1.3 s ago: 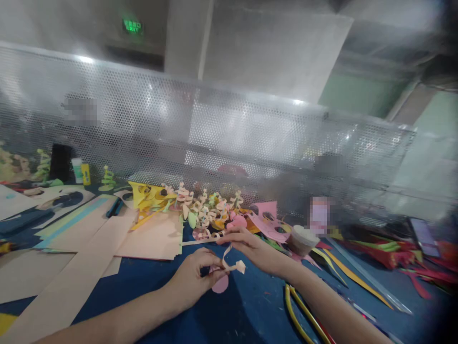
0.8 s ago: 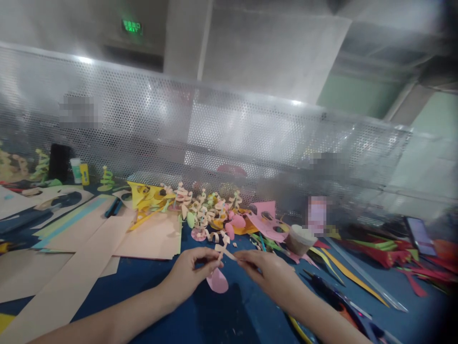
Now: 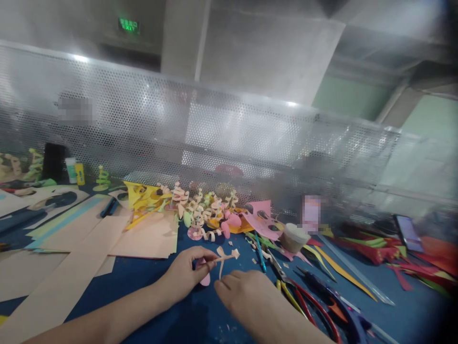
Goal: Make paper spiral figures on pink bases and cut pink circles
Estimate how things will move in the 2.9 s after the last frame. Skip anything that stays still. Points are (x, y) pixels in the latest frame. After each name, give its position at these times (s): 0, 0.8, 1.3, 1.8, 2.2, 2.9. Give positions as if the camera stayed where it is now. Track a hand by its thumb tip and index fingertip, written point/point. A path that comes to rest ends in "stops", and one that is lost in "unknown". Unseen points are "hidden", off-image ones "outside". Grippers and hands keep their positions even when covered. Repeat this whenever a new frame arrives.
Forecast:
peach paper spiral figure on pink base: (215, 264) (218, 267) (220, 274) (218, 263) (216, 262) (215, 257)
left hand: (215, 263)/(219, 263) (217, 270)/(214, 242) (223, 275)/(224, 261) (222, 267)/(217, 243) (218, 261)/(214, 243) (216, 257)/(218, 256)
right hand: (227, 294)/(220, 296) (214, 239)/(218, 249) (220, 242)/(205, 236) (225, 252)/(218, 252) (221, 252)/(218, 261) (219, 254)/(215, 264)

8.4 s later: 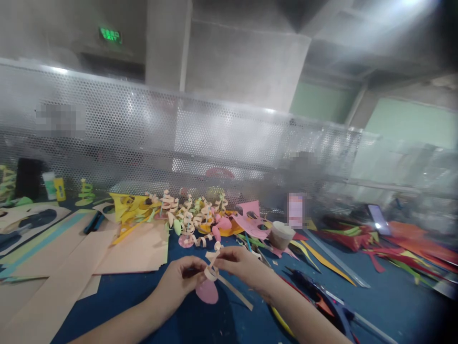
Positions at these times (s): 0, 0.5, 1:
left hand: (211, 275)/(209, 272) (211, 274)/(212, 259) (212, 273)/(215, 260)

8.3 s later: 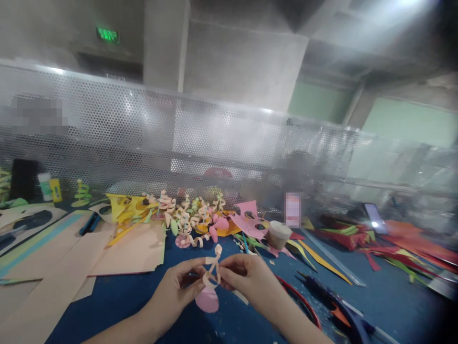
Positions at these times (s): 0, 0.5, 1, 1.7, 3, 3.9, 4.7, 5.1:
peach paper spiral figure on pink base: (211, 278) (212, 281) (213, 284) (212, 282) (209, 281) (200, 266) (203, 275) (202, 275)
left hand: (209, 282)/(213, 261) (209, 284)/(212, 261) (214, 285)/(212, 283) (213, 284)/(216, 280) (212, 284)/(214, 289) (204, 267)/(198, 253) (206, 281)/(203, 274) (199, 286)/(202, 281)
right hand: (218, 268)/(216, 276) (222, 273)/(215, 276) (225, 272)/(219, 279) (220, 273)/(218, 273) (216, 270)/(211, 268) unknown

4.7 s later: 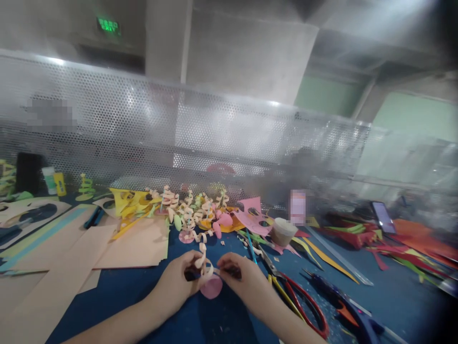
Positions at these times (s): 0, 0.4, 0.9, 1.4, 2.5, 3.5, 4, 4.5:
peach paper spiral figure on pink base: (207, 270) (206, 270) (212, 264) (213, 276) (213, 269) (205, 264) (201, 255) (201, 256)
blue hot glue gun: (338, 303) (338, 303) (338, 303) (338, 303) (338, 303) (338, 303) (338, 274) (338, 255)
left hand: (211, 277)/(207, 269) (203, 281)/(206, 276) (205, 272)/(206, 274) (214, 294)/(218, 295) (213, 275)/(211, 270) (209, 266)/(212, 265) (208, 260)/(209, 260) (207, 260)/(210, 264)
right hand: (221, 272)/(217, 270) (228, 279)/(225, 277) (247, 302)/(231, 298) (207, 313)/(214, 322) (221, 266)/(212, 269) (243, 266)/(248, 270) unknown

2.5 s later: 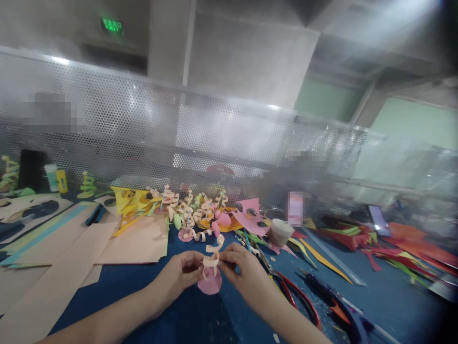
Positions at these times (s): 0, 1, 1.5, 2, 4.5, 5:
peach paper spiral figure on pink base: (211, 266) (204, 261) (201, 252) (200, 253) (202, 261) (206, 266)
blue hot glue gun: (335, 303) (335, 303) (332, 273) (330, 253) hidden (340, 283)
left hand: (211, 271)/(210, 267) (208, 262)/(210, 262) (207, 257)/(208, 258) (206, 257)/(209, 261) (206, 264)/(206, 264) (209, 269)/(208, 271)
right hand: (219, 263)/(210, 266) (240, 263)/(245, 268) unknown

